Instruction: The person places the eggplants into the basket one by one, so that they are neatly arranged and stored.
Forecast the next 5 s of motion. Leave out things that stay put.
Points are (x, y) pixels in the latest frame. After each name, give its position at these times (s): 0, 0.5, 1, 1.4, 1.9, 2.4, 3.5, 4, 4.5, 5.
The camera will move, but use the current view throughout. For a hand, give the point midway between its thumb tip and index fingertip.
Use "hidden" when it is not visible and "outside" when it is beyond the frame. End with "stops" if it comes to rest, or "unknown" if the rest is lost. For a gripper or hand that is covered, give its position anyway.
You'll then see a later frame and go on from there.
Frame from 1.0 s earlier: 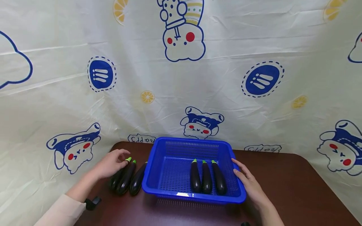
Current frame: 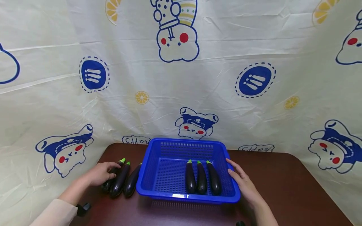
dark purple eggplant with green stem: (112, 175) (113, 169) (113, 166) (115, 164) (119, 161) (123, 158) (136, 154) (141, 155) (146, 156) (153, 158)
left hand: (126, 170) (126, 165) (127, 161) (130, 159) (135, 156) (138, 151) (151, 147) (155, 148) (160, 149) (167, 152)

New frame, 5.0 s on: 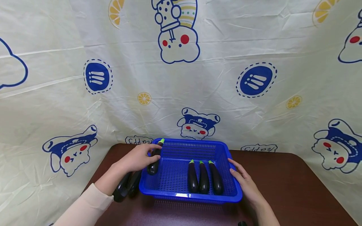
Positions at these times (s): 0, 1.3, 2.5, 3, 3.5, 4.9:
dark purple eggplant with green stem: (155, 158) (169, 169) (177, 175) (181, 175) stops
left hand: (169, 152) (181, 163) (189, 175) (192, 179) (193, 181) (193, 175)

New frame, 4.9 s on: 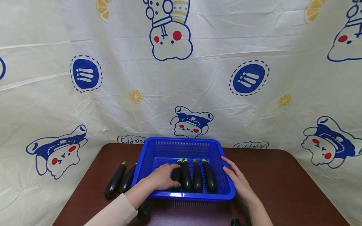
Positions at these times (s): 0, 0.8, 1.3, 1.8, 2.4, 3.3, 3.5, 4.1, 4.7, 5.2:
dark purple eggplant with green stem: (115, 181) (115, 181) (115, 181) (115, 181) (115, 181) (115, 181) (115, 181) (116, 180) (116, 175) (115, 174)
left hand: (187, 174) (183, 172) (177, 169) (167, 163) (144, 158) (132, 164) (131, 168) (131, 171) (131, 168) (131, 166)

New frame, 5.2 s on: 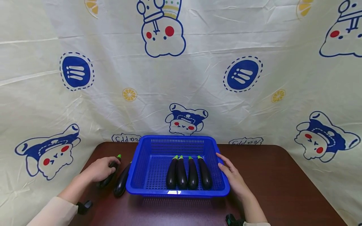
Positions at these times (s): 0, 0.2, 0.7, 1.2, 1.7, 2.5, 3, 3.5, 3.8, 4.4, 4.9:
dark purple eggplant with green stem: (109, 173) (110, 172) (112, 169) (113, 167) (115, 165) (118, 161) (123, 159) (128, 159) (133, 159) (143, 161) (149, 164)
left hand: (125, 165) (126, 165) (128, 164) (129, 163) (130, 161) (134, 159) (138, 157) (144, 155) (148, 155) (158, 159) (163, 162)

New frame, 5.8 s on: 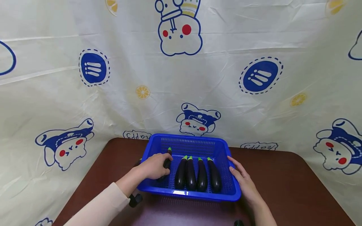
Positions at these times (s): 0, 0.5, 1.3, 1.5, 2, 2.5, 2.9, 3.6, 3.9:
dark purple eggplant with green stem: (166, 165) (168, 166) (172, 171) stops
left hand: (178, 164) (180, 165) (183, 165) (183, 165) (182, 165) (182, 164) (179, 161) (173, 158) (168, 155)

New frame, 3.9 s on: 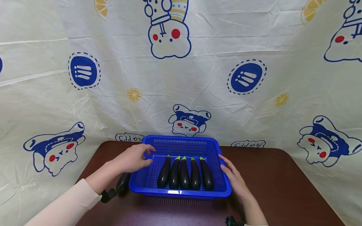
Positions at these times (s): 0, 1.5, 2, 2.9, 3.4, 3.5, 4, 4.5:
dark purple eggplant with green stem: (124, 181) (124, 181) (124, 181) (129, 178) (129, 178) (129, 178) (129, 177) (131, 173)
left hand: (161, 156) (143, 152) (142, 158) (143, 168) (144, 171) (143, 170) stops

